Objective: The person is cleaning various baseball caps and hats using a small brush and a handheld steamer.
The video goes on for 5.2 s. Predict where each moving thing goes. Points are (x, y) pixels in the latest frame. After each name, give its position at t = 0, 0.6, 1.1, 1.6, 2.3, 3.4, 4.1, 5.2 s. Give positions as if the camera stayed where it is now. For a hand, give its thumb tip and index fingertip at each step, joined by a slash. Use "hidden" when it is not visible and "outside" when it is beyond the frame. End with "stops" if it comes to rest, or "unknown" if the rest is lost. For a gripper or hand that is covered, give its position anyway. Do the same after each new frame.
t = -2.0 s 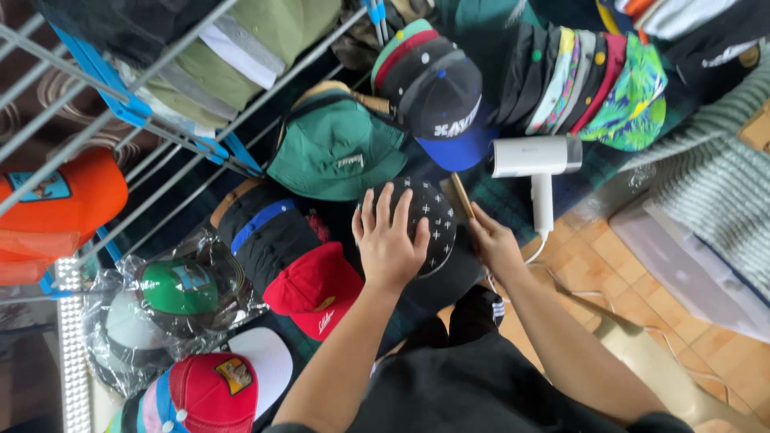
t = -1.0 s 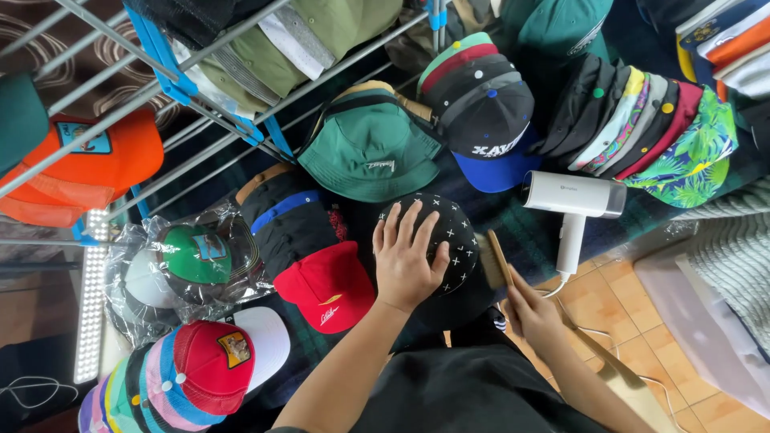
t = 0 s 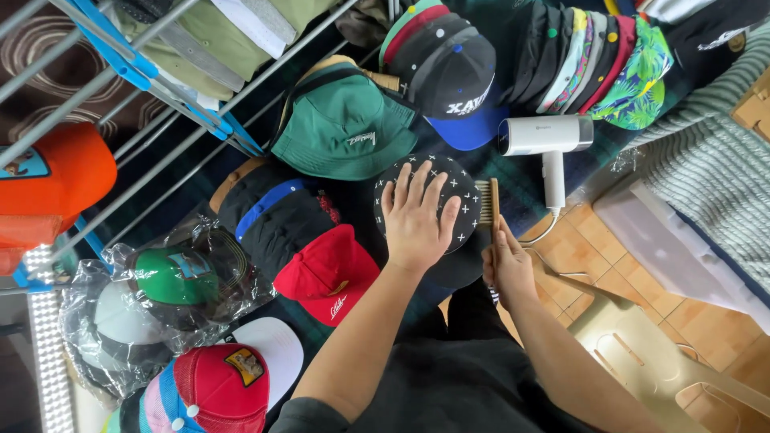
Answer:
black cap with white crosses: (440, 214) (441, 214) (440, 205) (433, 216) (430, 213) (431, 214) (435, 211) (465, 183)
wooden brush: (492, 214) (427, 274) (508, 206) (405, 182) (406, 143) (485, 163) stops
left hand: (455, 199)/(443, 176) (442, 197)/(448, 182) (381, 197)/(393, 178) (420, 259)/(405, 252) (435, 269)/(425, 263) (416, 262)/(398, 252) (418, 262)/(407, 255) (434, 248)/(367, 220)
right hand: (501, 236)/(498, 219) (441, 284)/(427, 277) (532, 243)/(526, 221) (438, 178)/(424, 178) (424, 136)/(410, 140) (487, 211)/(472, 180) (491, 205)/(477, 168) (541, 171)/(510, 105)

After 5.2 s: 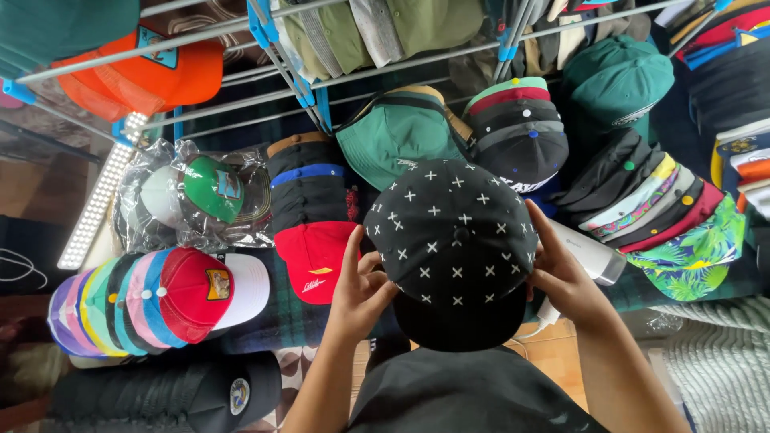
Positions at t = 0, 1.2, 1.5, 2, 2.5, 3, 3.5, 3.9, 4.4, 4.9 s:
black cap with white crosses: (454, 247) (490, 295) (446, 274) (440, 290) (436, 279) (432, 294) (431, 291) (432, 273) (425, 265) (426, 271)
left hand: (396, 283)/(358, 229) (443, 319)/(446, 295) (403, 284)/(389, 261) (391, 281)/(396, 280) (380, 272)/(388, 286) (392, 263)/(366, 249) (424, 302)/(386, 252) (429, 264)/(374, 236) (427, 252)/(367, 230) (387, 228)/(372, 236)
right hand: (526, 276)/(532, 206) (530, 259)/(518, 241) (488, 250)/(482, 233) (484, 261)/(478, 257) (486, 239)/(477, 250) (486, 243)/(477, 258) (482, 239)/(470, 256) (502, 251)/(495, 252) (440, 246)/(471, 215) (461, 225)/(467, 216)

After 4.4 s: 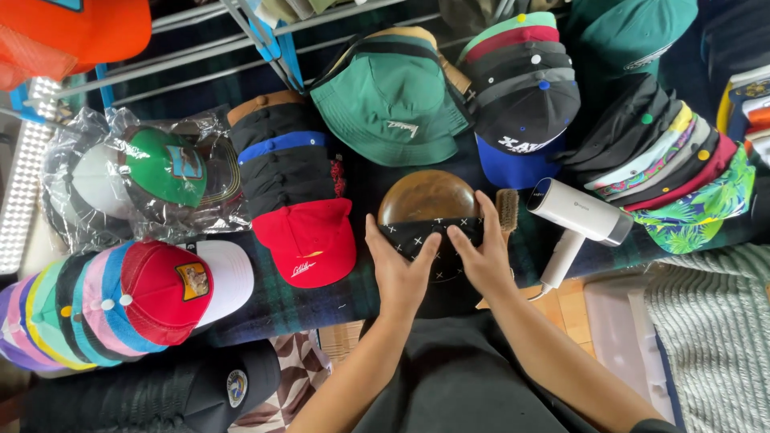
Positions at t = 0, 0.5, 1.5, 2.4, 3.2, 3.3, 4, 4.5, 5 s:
black cap with white crosses: (438, 255) (436, 259) (307, 254) (323, 257) stops
green tropical print cap: (701, 207) (701, 207) (701, 207) (701, 207) (701, 207) (701, 207) (680, 205) (727, 211) (671, 225)
left hand: (437, 239)/(365, 216) (390, 215)/(369, 220) (292, 283)/(279, 268) (269, 276)/(270, 271) (712, 237)/(733, 206) (710, 214)/(727, 179) (664, 129)/(631, 126) (715, 116)/(721, 71) (652, 206)/(649, 207)
right hand: (451, 229)/(481, 191) (471, 204)/(474, 189) (350, 259)/(363, 231) (427, 310)/(421, 288) (694, 253)/(699, 245) (702, 249)/(707, 242) (684, 236)/(706, 236) (724, 258)/(726, 253) (682, 280)/(685, 243)

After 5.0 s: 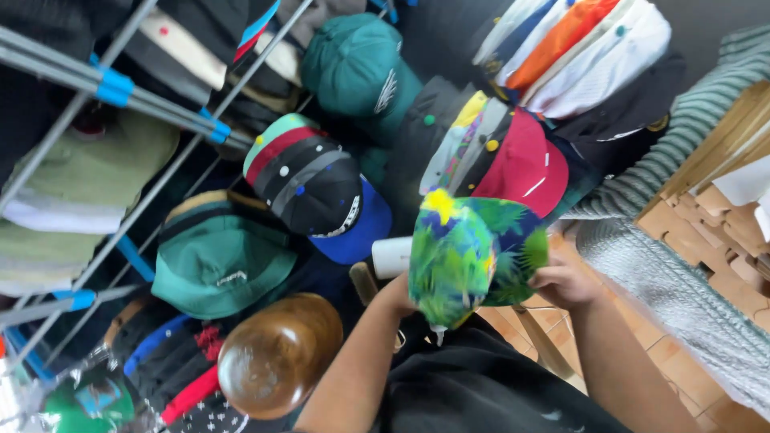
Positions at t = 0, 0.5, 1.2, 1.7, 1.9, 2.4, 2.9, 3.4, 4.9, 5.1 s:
wooden brush: (366, 286) (366, 286) (366, 286) (366, 286) (366, 286) (366, 286) (372, 305) (381, 300) (319, 285) (379, 319)
green tropical print cap: (472, 256) (371, 326) (281, 371) (301, 362) (296, 369) (279, 382) (311, 365) (285, 395) (267, 420) (270, 419)
left hand: (446, 248)/(458, 239) (322, 315)/(327, 303) (218, 370)/(227, 346) (247, 330)/(259, 319) (223, 342)/(247, 332) (214, 381)/(265, 368) (225, 387)/(255, 369) (274, 381)/(253, 360) outside/(231, 375) outside/(232, 379)
right hand: (531, 286)/(517, 247) (414, 294)/(403, 293) (339, 370)/(341, 369) (354, 390)/(360, 383) (367, 380)/(385, 354) (280, 341)/(315, 320) (347, 321)/(352, 309) (378, 338)/(394, 323) (331, 332)/(318, 312) (376, 363)/(372, 336)

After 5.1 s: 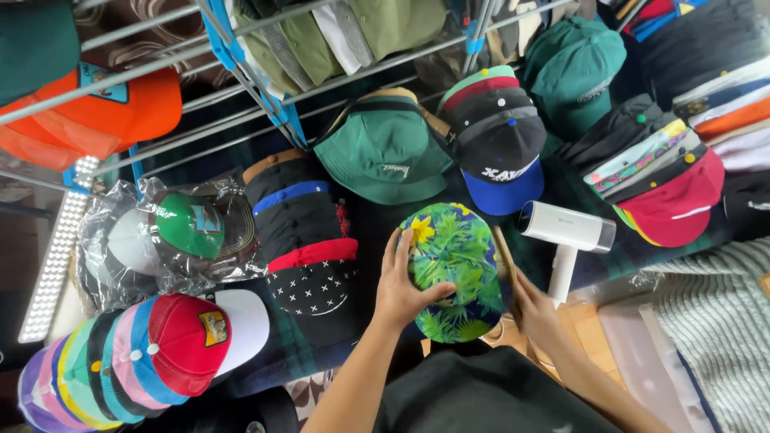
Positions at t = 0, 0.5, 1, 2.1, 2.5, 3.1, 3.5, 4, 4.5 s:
wooden brush: (505, 259) (463, 224) (394, 245) (505, 232) (456, 289) (470, 203) (516, 225) (512, 257) (509, 225)
green tropical print cap: (454, 268) (458, 266) (449, 271) (443, 268) (443, 267) (446, 269) (448, 265) (456, 253) (456, 248)
left hand: (453, 286)/(409, 227) (454, 286)/(405, 228) (428, 306)/(404, 288) (411, 322)/(408, 303) (411, 304)/(414, 296) (413, 303)/(413, 295) (430, 313)/(426, 309) (483, 307)/(477, 316) (453, 319)/(447, 320)
right hand: (513, 284)/(507, 264) (489, 252)/(482, 236) (413, 236)/(414, 237) (520, 256)/(513, 245) (497, 301)/(485, 282) (491, 212)/(483, 198) (538, 250)/(532, 232) (533, 286)/(527, 265) (514, 268)/(515, 241)

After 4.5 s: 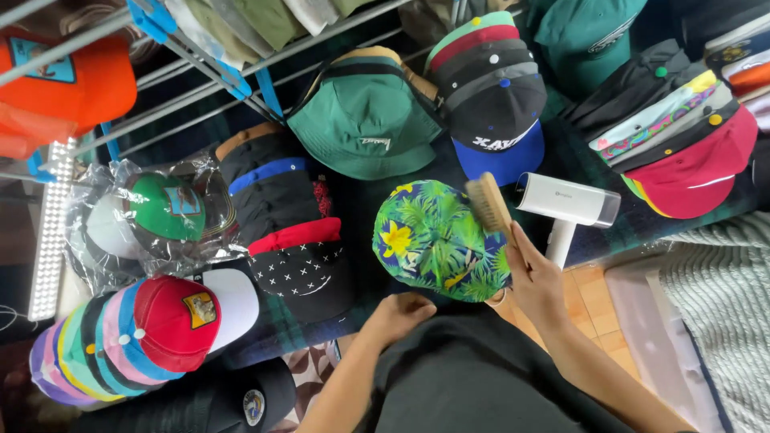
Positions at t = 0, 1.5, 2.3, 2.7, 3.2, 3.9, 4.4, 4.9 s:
wooden brush: hidden (433, 420) (543, 390) (532, 344) (398, 395) (524, 294) (583, 236) (544, 209)
green tropical print cap: (438, 239) (446, 251) (449, 251) (444, 247) (445, 254) (448, 250) (450, 243) (453, 241)
left hand: (437, 311)/(433, 309) (452, 240)/(454, 208) (453, 240)/(454, 209) (451, 240)/(453, 208) (446, 236)/(449, 207) (449, 228)/(443, 196) (457, 221)/(426, 193) (463, 219)/(436, 187)
right hand: (500, 260)/(502, 231) (468, 406)/(466, 381) (518, 364)/(526, 341) (486, 266)/(494, 243) (447, 331)/(447, 313) (509, 271)/(515, 244) (529, 265)/(528, 266) (545, 242)/(550, 252)

